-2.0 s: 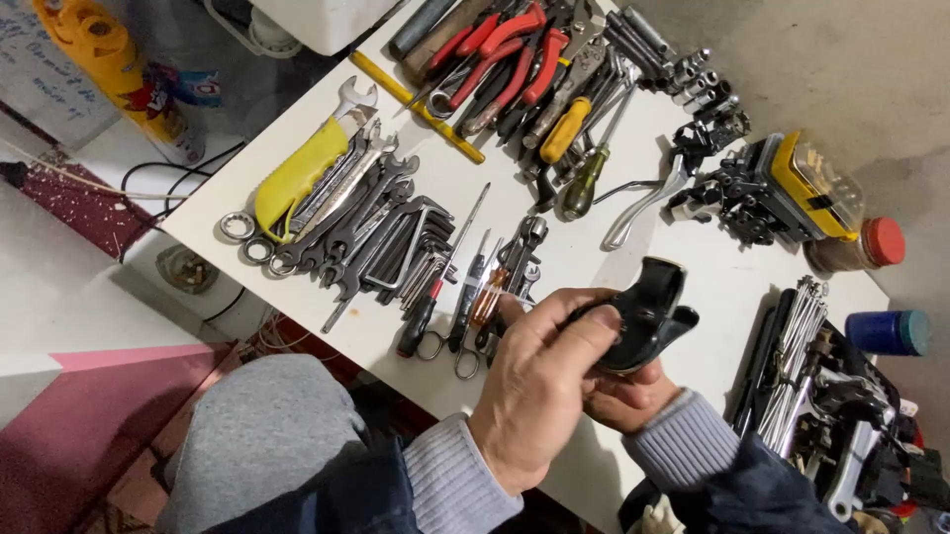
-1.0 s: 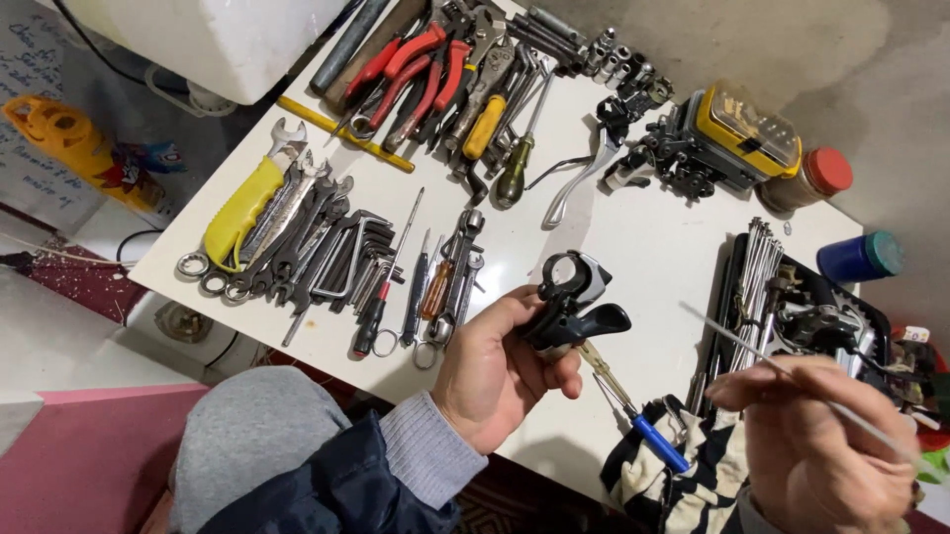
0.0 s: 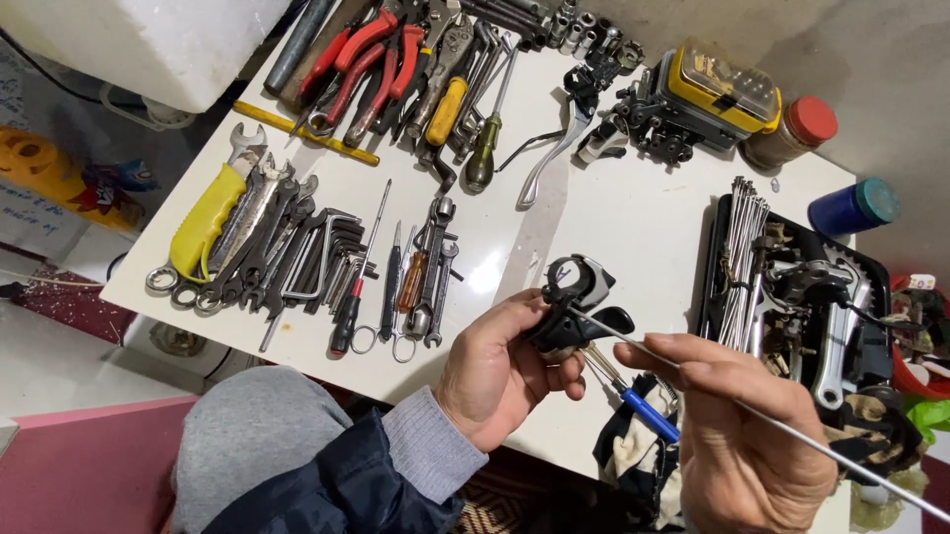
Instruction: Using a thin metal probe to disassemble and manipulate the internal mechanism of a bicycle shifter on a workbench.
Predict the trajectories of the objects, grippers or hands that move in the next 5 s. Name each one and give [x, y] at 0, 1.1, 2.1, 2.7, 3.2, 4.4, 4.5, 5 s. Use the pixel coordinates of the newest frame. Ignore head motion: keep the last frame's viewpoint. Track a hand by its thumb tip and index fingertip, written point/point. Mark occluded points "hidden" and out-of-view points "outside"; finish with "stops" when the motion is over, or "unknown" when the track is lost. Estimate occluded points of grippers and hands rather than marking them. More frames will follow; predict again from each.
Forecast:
black and silver bicycle shifter: [574, 307] [595, 323] [594, 325] [589, 309] [590, 309] [591, 316] stops
thin metal probe: [757, 414] [804, 364] [780, 404] [776, 389] [748, 434] [741, 430] [739, 430] [710, 433]
left hand: [542, 309]/[561, 311] [587, 354]/[571, 308] [581, 349]/[569, 311] [584, 340]/[561, 303] [590, 343]/[569, 301] [593, 347]/[571, 314] stops
right hand: [697, 392]/[684, 376] [825, 368]/[826, 343] [766, 396]/[779, 370] [757, 378]/[759, 358] [677, 399]/[686, 376] [647, 375]/[666, 370] [645, 374]/[666, 372] [650, 388]/[678, 385]

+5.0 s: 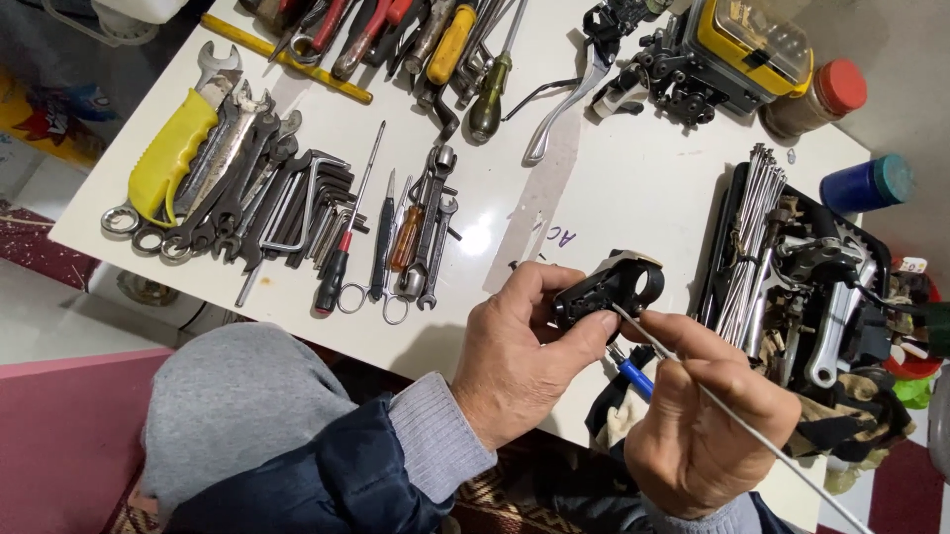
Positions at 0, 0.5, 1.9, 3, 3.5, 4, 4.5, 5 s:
black and silver bicycle shifter: [610, 288] [611, 291] [585, 298] [590, 303] [596, 304] [594, 304] [587, 307] [587, 306]
thin metal probe: [738, 418] [723, 420] [754, 423] [724, 426] [727, 429] [700, 426] [751, 422] [726, 423]
left hand: [610, 323]/[584, 288] [610, 326]/[584, 292] [584, 318]/[566, 289] [571, 314]/[577, 292] [583, 315]/[576, 292] [582, 318]/[571, 293] [573, 319]/[568, 291] [574, 317]/[571, 295]
right hand: [673, 367]/[704, 364] [664, 369]/[684, 366] [641, 350]/[671, 346] [626, 362]/[643, 357] [645, 366]/[666, 361] [636, 360]/[658, 365] [636, 338]/[616, 330] [632, 346]/[625, 342]

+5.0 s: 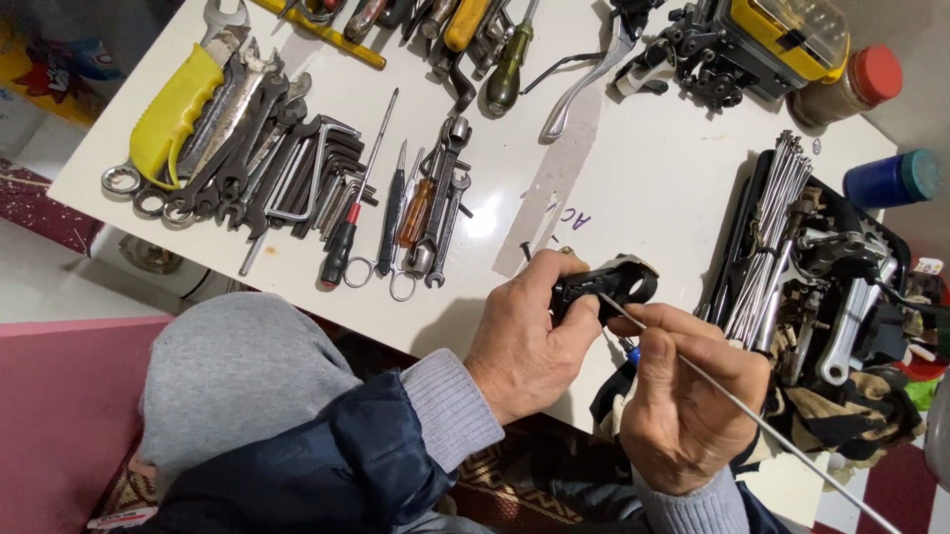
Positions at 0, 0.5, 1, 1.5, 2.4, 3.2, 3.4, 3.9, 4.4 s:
thin metal probe: [748, 412] [731, 415] [720, 409] [698, 412] [747, 409] [714, 404] [726, 403] [728, 406] [720, 405]
left hand: [591, 298]/[587, 276] [590, 296]/[584, 272] [590, 300]/[578, 273] [594, 298]/[582, 276] [597, 304]/[578, 274] [599, 305]/[580, 282] [591, 303]/[576, 277] [581, 304]/[572, 284] [576, 306]/[568, 283]
right hand: [653, 330]/[644, 326] [650, 340]/[661, 344] [643, 331]/[658, 338] [642, 348]/[666, 350] [651, 335]/[675, 335] [642, 335]/[668, 342] [634, 329]/[655, 332] [631, 336]/[658, 339] [622, 334]/[648, 340]

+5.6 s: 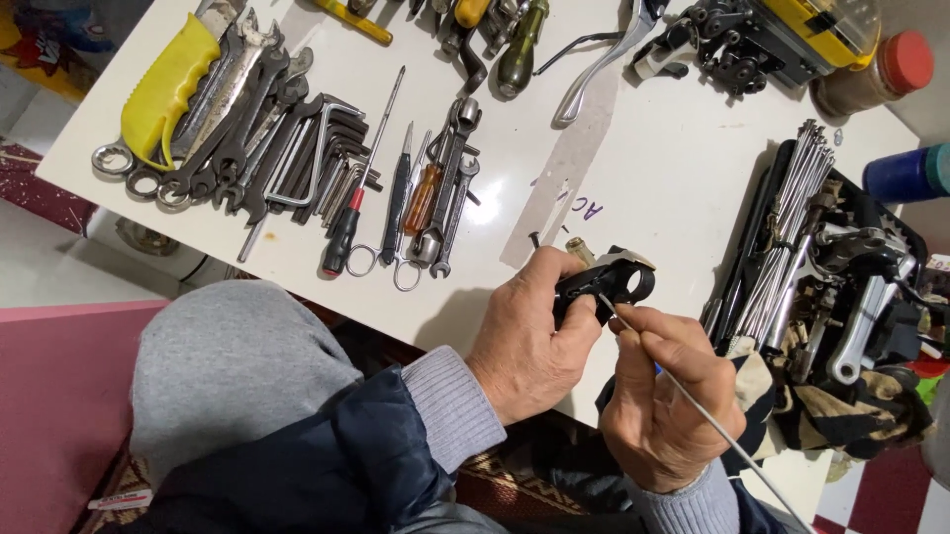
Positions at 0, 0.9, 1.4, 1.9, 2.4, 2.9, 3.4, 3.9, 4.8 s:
thin metal probe: [707, 412] [717, 418] [721, 424] [742, 428] [733, 419] [737, 418] [742, 415] [710, 416] [786, 407]
right hand: [631, 339]/[653, 350] [638, 341]/[661, 350] [635, 341]/[659, 352] [656, 353]/[682, 357] [640, 342]/[669, 346] [646, 337]/[675, 348] [642, 336]/[663, 347] [628, 345]/[654, 356] [697, 342]/[732, 348]

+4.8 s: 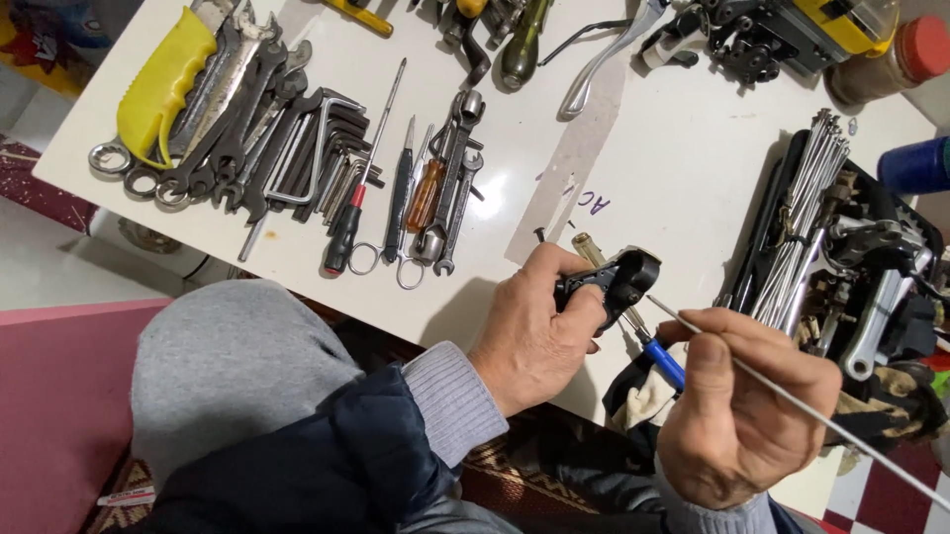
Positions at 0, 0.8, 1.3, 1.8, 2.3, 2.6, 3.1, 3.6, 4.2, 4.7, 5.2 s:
thin metal probe: [802, 403] [742, 417] [692, 411] [665, 411] [663, 407] [663, 406] [673, 405] [675, 407] [671, 408] [671, 411] [687, 413]
left hand: [591, 289]/[591, 278] [603, 297]/[589, 282] [603, 295]/[586, 284] [605, 298]/[588, 282] [606, 298]/[586, 284] [604, 298]/[586, 281] [595, 302]/[576, 287] [598, 294]/[579, 279] [598, 298]/[579, 283] [591, 302]/[574, 285] [585, 302]/[570, 287]
right hand: [709, 337]/[745, 343] [650, 337]/[678, 345] [633, 333]/[656, 352] [625, 339]/[649, 357] [626, 339]/[650, 357] [627, 335]/[648, 353] [627, 335]/[646, 354] [626, 337]/[648, 361] [628, 339]/[648, 356] [624, 331]/[638, 348] [622, 337]/[640, 344]

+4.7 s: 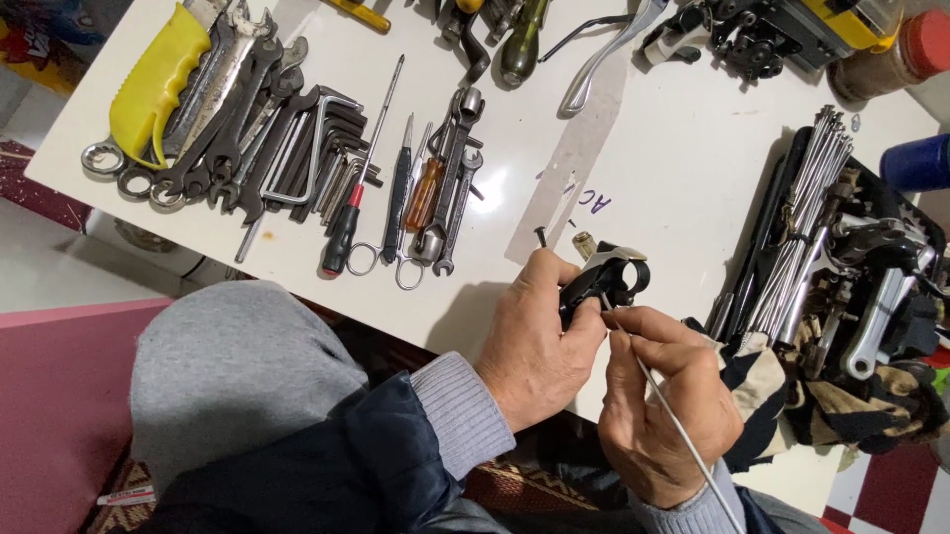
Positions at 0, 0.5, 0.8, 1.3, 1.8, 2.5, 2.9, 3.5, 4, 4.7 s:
black and silver bicycle shifter: [604, 277] [599, 281] [599, 280] [602, 282] [613, 281] [605, 285] [605, 287] [610, 288] [617, 291] [633, 312]
thin metal probe: [671, 414] [687, 416] [681, 419] [689, 423] [687, 417] [729, 419] [713, 416] [735, 414] [784, 392] [760, 287]
left hand: [590, 302]/[573, 285] [584, 302]/[568, 287] [582, 300]/[567, 288] [584, 299]/[572, 287] [588, 305]/[585, 280] [595, 295]/[582, 292] [591, 300]/[577, 290] [597, 303]/[579, 293] [598, 312]/[586, 292] [619, 322]/[611, 298]
right hand: [623, 332]/[637, 349] [621, 338]/[640, 346] [616, 339]/[637, 351] [621, 340]/[638, 349] [629, 347]/[653, 360] [654, 347]/[676, 347] [641, 342]/[658, 349] [641, 337]/[660, 342] [693, 342]/[719, 324] [666, 317]/[657, 266]

